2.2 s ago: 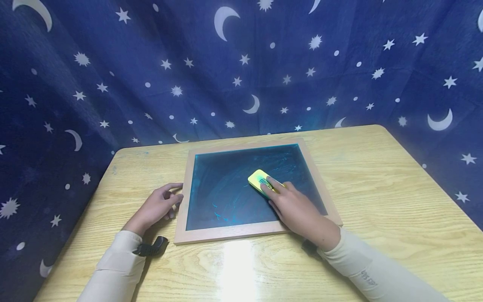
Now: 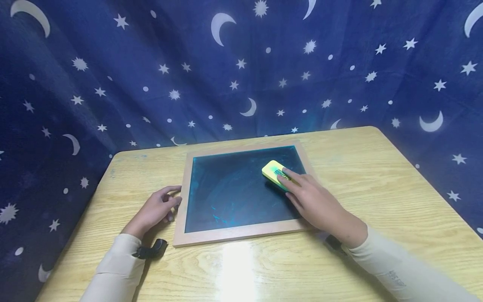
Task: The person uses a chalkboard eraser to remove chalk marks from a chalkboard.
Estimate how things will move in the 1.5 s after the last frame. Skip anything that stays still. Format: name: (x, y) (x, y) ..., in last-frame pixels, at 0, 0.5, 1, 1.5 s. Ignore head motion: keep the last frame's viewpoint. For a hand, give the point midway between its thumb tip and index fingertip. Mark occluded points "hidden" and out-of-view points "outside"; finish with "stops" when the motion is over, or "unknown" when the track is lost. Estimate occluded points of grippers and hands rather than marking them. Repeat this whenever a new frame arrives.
yellow chalkboard eraser: (277, 174) (303, 169) (324, 163) (328, 168)
right hand: (284, 187) (310, 179) (329, 170) (332, 174)

